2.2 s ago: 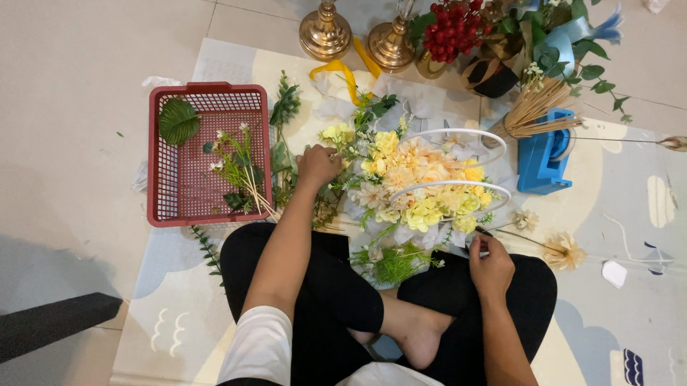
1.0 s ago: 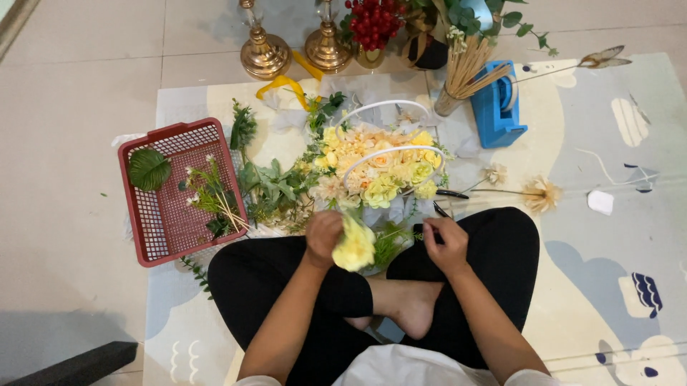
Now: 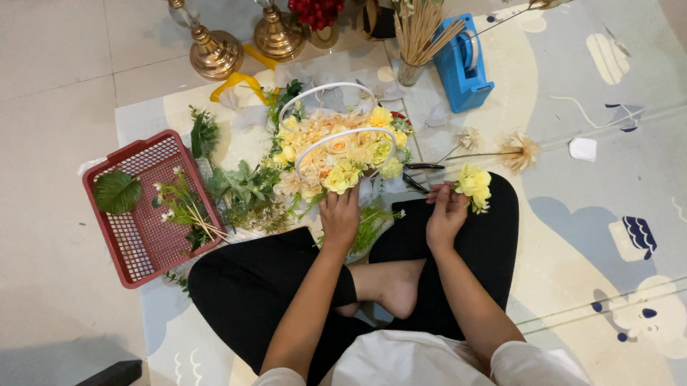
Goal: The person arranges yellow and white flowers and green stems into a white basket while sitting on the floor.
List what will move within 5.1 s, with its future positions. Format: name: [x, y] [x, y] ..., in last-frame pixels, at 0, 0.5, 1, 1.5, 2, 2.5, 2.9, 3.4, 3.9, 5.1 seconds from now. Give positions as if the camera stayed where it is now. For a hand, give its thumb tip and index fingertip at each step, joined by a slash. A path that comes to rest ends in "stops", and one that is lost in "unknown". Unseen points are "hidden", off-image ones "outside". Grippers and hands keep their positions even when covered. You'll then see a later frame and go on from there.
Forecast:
pale yellow flower sprig: [473, 186] [438, 165] [441, 99] [439, 91] stops
cream-white flower stem: [468, 138] [468, 138] [468, 138] [489, 121] [417, 198] [376, 190] [390, 185] [366, 185] [371, 183] [369, 174]
left hand: [349, 198]/[356, 181] [345, 203]/[350, 197] [347, 214]/[350, 203] [346, 208]/[349, 199] [349, 196]/[358, 190] [354, 202]/[354, 198] [354, 199]/[351, 190] [352, 200]/[350, 189] [353, 198]/[352, 191] [369, 187]/[363, 184]
right hand: [447, 188]/[443, 187] [421, 179]/[415, 181] [450, 148]/[467, 153] [467, 134]/[468, 135] [389, 193]/[403, 190] [371, 190]/[376, 184] [383, 189]/[381, 193] [359, 182]/[364, 193] [365, 180]/[370, 195] [366, 185]/[371, 194]

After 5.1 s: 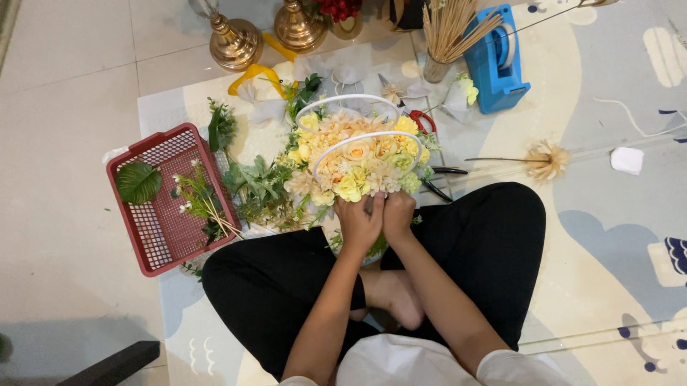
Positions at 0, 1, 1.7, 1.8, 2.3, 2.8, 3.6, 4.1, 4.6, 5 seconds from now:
white-handled basket of flowers: [359, 154] [358, 155] [357, 156] [357, 155] [355, 155] [354, 187] [320, 168] [324, 160] [347, 167] [349, 161]
cream-white flower stem: [384, 178] [382, 179] [382, 181] [381, 181] [380, 187] [382, 220] [354, 190] [358, 181] [381, 187] [379, 187]
left hand: [383, 195]/[377, 191] [380, 196]/[376, 188] [382, 196]/[374, 187] [381, 197]/[373, 186] [370, 207]/[370, 196] [367, 221]/[368, 225] [349, 201]/[345, 199] [350, 198]/[348, 197] [368, 204]/[366, 207] [367, 202]/[366, 203]
right hand: [380, 189]/[385, 199] [377, 188]/[384, 200] [376, 191]/[381, 198] [376, 190]/[381, 197] [393, 204]/[390, 199] [455, 166]/[447, 159] [433, 153]/[431, 149] [420, 177]/[420, 172] [428, 146]/[431, 135] [420, 117]/[426, 99]

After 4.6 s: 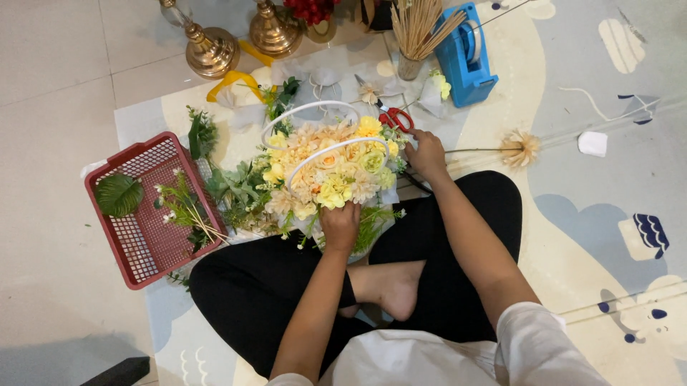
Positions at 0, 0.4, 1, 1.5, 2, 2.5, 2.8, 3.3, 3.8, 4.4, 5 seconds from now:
pale yellow flower sprig: [440, 85] [440, 85] [452, 71] [470, 184] [373, 230] [350, 213] [352, 208] [348, 204] [352, 198] [348, 196] [341, 190]
cream-white flower stem: [365, 186] [363, 185] [364, 180] [364, 180] [360, 181] [360, 181] [361, 179] [367, 175] [372, 172] [367, 172] [364, 171]
left hand: [354, 203]/[352, 205] [352, 200]/[351, 202] [358, 200]/[352, 198] [345, 203]/[345, 200] [341, 209]/[340, 202] [337, 204]/[334, 199] [336, 206]/[332, 198] [340, 211]/[339, 207] [344, 212]/[343, 211] [340, 210]/[341, 215] [345, 207]/[337, 214]
right hand: [407, 143]/[410, 132] [398, 115]/[403, 98] [433, 110]/[439, 104] [419, 193]/[427, 191] [349, 208]/[353, 203] [340, 205]/[348, 205] [342, 204]/[351, 203] [337, 201]/[345, 198] [342, 193]/[347, 193] [342, 195]/[350, 198] [337, 188]/[345, 192]

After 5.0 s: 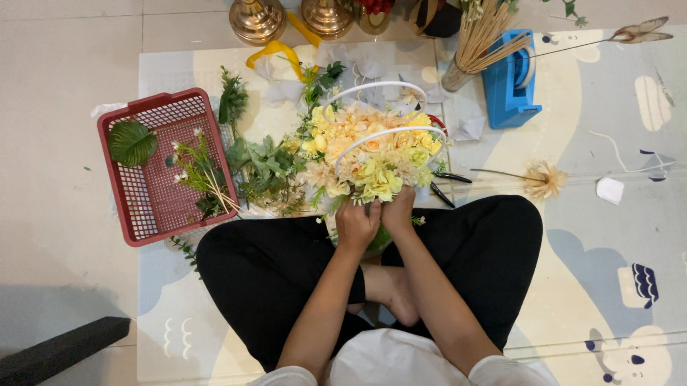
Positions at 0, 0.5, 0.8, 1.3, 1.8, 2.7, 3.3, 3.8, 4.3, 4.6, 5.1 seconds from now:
pale yellow flower sprig: [379, 182] [381, 184] [378, 179] [377, 176] [375, 175] [371, 177] [367, 176] [360, 178] [360, 178] [360, 178] [388, 181]
cream-white flower stem: [407, 168] [409, 174] [407, 174] [407, 172] [407, 173] [406, 172] [400, 177] [400, 177] [400, 177] [400, 177] [420, 173]
left hand: [380, 200]/[367, 205] [383, 195]/[372, 196] [380, 191]/[369, 205] [367, 190]/[368, 195] [370, 190]/[369, 187] [368, 189]/[369, 189] [355, 204]/[348, 188] [344, 200]/[337, 190] [351, 211]/[350, 206] [307, 199]/[295, 191] [331, 198]/[330, 188]
right hand: [376, 180]/[382, 185] [378, 187]/[383, 188] [377, 183]/[380, 191] [379, 182]/[383, 189] [377, 185]/[379, 184] [376, 196]/[379, 183] [374, 190]/[374, 190] [374, 208]/[386, 204] [352, 192]/[356, 179] [376, 210]/[373, 200] [418, 197]/[432, 183]

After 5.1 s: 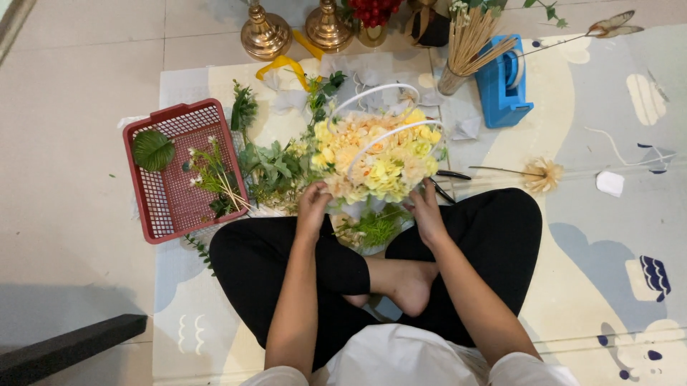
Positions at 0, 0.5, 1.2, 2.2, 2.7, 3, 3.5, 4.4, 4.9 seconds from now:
white-handled basket of flowers: [376, 153] [386, 138] [374, 140] stops
pale yellow flower sprig: [385, 178] [414, 143] hidden [384, 103] [368, 102] stops
left hand: [332, 195]/[331, 187] [297, 181]/[314, 198] [375, 197]/[364, 194] [327, 161]/[319, 154] [336, 189]/[334, 182] [307, 172]/[300, 168] [398, 183]/[400, 180] [412, 182]/[403, 182] [392, 188]/[390, 191]
right hand: [414, 191]/[428, 179] [468, 170]/[458, 165] [441, 165]/[430, 160] [426, 162]/[414, 168] [462, 148]/[455, 149] [447, 170]/[445, 170] [428, 178]/[419, 167] [415, 185]/[420, 173] [421, 178]/[423, 181]

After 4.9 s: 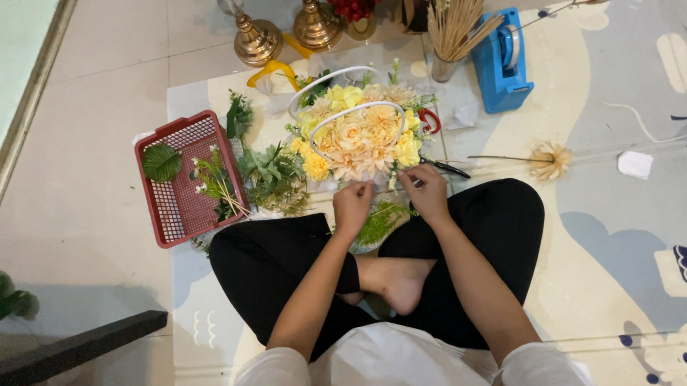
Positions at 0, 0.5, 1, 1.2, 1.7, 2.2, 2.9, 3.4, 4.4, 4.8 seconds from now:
left hand: [371, 184]/[372, 186] [315, 169]/[300, 145] [291, 166]/[278, 145] [304, 171]/[275, 148] [291, 180]/[294, 172] [333, 212]/[334, 203] [338, 206]/[337, 204] [348, 207]/[349, 205] [341, 189]/[338, 200] [345, 197]/[339, 205]
right hand: [399, 172]/[403, 175] [370, 182]/[372, 154] [380, 183]/[384, 156] [377, 189]/[374, 169] [421, 170]/[411, 190] [387, 206]/[387, 201] [380, 214]/[379, 205] [377, 212]/[373, 203] [371, 192]/[380, 187] [373, 188]/[402, 170]

